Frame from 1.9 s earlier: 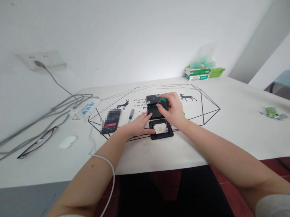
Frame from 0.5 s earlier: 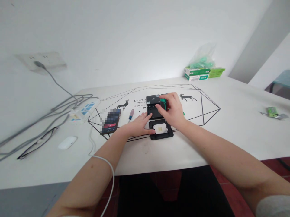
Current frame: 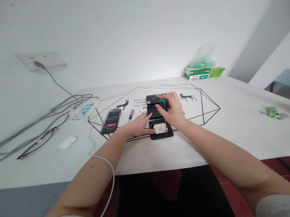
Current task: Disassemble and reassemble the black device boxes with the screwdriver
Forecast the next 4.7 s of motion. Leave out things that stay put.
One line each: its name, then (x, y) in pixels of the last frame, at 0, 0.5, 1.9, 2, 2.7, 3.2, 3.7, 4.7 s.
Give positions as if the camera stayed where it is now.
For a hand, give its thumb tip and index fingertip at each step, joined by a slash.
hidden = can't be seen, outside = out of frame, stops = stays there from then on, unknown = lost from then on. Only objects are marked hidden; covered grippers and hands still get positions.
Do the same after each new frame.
left hand: (156, 133)/(151, 114) (156, 133)/(150, 114) (156, 132)/(150, 114) (156, 132)/(150, 114) (156, 132)/(151, 114) (156, 132)/(151, 114) (156, 132)/(150, 114) (155, 126)/(156, 118)
right hand: (158, 105)/(159, 99) (159, 102)/(159, 100) (166, 98)/(160, 99) (166, 97)/(161, 99) (169, 98)/(162, 99) (158, 102)/(164, 97) (169, 97)/(162, 98) (160, 103)/(162, 96)

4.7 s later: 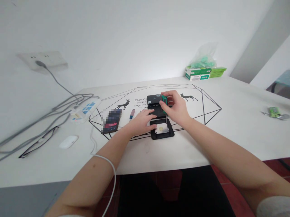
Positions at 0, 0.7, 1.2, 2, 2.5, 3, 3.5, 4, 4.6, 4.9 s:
green and black screwdriver: (165, 104) (165, 104) (165, 103) (164, 103) (165, 102) (167, 102) (168, 99) (170, 95) (183, 103) (190, 107)
left hand: (156, 126)/(157, 118) (156, 126)/(156, 118) (155, 126)/(156, 117) (155, 126)/(155, 117) (155, 126)/(155, 117) (155, 126)/(157, 118) (157, 121)/(156, 124) (137, 109)/(140, 107) (151, 120)/(152, 118) (156, 134)/(155, 124)
right hand: (161, 103)/(163, 96) (161, 103)/(163, 96) (162, 104)/(161, 96) (159, 105)/(160, 95) (160, 103)/(160, 94) (168, 99)/(166, 91) (169, 95)/(169, 87) (170, 96)/(169, 87) (186, 106)/(186, 101) (166, 119)/(167, 118)

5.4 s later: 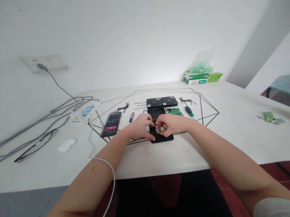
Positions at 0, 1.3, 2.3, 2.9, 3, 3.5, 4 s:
silver metal plate: (160, 128) (179, 128) stops
green circuit board: (175, 112) (173, 108) (157, 113) stops
left hand: (155, 140)/(155, 127) (154, 122)/(153, 118) (154, 116)/(150, 114) (155, 120)/(150, 117) stops
right hand: (164, 134)/(161, 130) (178, 106)/(176, 108) (161, 114)/(163, 111) (161, 116)/(164, 116) (161, 116)/(164, 115) (159, 121)/(162, 116) (160, 121)/(164, 118)

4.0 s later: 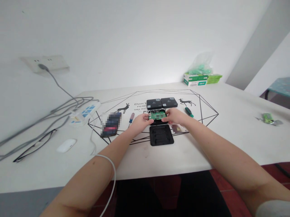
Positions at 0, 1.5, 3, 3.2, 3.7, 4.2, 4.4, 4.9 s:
green and black screwdriver: (189, 112) (189, 112) (189, 112) (189, 112) (188, 112) (188, 112) (184, 110) (168, 103)
silver metal plate: (179, 129) (179, 129) (160, 133) (159, 134) (162, 135) stops
left hand: (154, 121)/(152, 117) (152, 121)/(152, 117) (139, 118)/(141, 117) (138, 118)/(141, 117) (138, 117)/(141, 115) (141, 116)/(141, 118) (141, 115)/(142, 117) (157, 119)/(154, 119)
right hand: (161, 122)/(165, 118) (162, 122)/(165, 120) (163, 140)/(164, 132) (163, 142)/(163, 134) (166, 118)/(168, 114) (185, 114)/(188, 110) (181, 110)/(183, 109) (167, 98)/(173, 95)

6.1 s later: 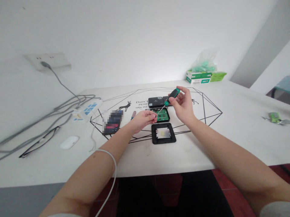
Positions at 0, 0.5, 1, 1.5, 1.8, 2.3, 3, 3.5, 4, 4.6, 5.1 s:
green and black screwdriver: (170, 98) (165, 104) (157, 112) (156, 113) (156, 113) (156, 111) (156, 111) (158, 110) (159, 110) (160, 110) (163, 110)
left hand: (158, 115)/(156, 117) (159, 124)/(157, 122) (157, 130)/(158, 132) (156, 133)/(158, 135) (157, 134)/(159, 134) (156, 129)/(157, 131) (147, 116)/(149, 119) (145, 115)/(145, 110) (148, 117)/(147, 115) (145, 116)/(147, 117) (147, 117)/(148, 118)
right hand: (169, 98)/(176, 88) (164, 108)/(166, 93) (159, 114)/(154, 99) (157, 117)/(151, 103) (156, 117)/(151, 104) (157, 115)/(152, 102) (158, 112)/(154, 103) (161, 108)/(157, 102) (161, 107)/(159, 102) (163, 105)/(160, 101) (159, 109)/(164, 104)

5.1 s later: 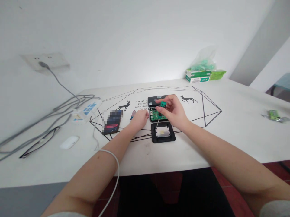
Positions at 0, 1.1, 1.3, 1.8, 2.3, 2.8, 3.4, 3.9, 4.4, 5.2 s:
green and black screwdriver: (162, 108) (159, 110) (158, 109) (158, 109) (159, 109) (166, 100) stops
left hand: (147, 116)/(148, 117) (148, 117)/(150, 116) (148, 116)/(149, 118) (147, 115)/(148, 117) (151, 111)/(149, 112) (155, 113)/(153, 114) (156, 114)/(155, 117) (157, 115)/(155, 118) stops
right hand: (158, 108)/(163, 102) (158, 108)/(158, 103) (161, 105)/(157, 103) (159, 107)/(159, 102) (161, 106)/(157, 100) (164, 100)/(169, 90) (168, 97)/(174, 86) (168, 98)/(173, 87) (168, 99)/(172, 87) (167, 102)/(171, 89)

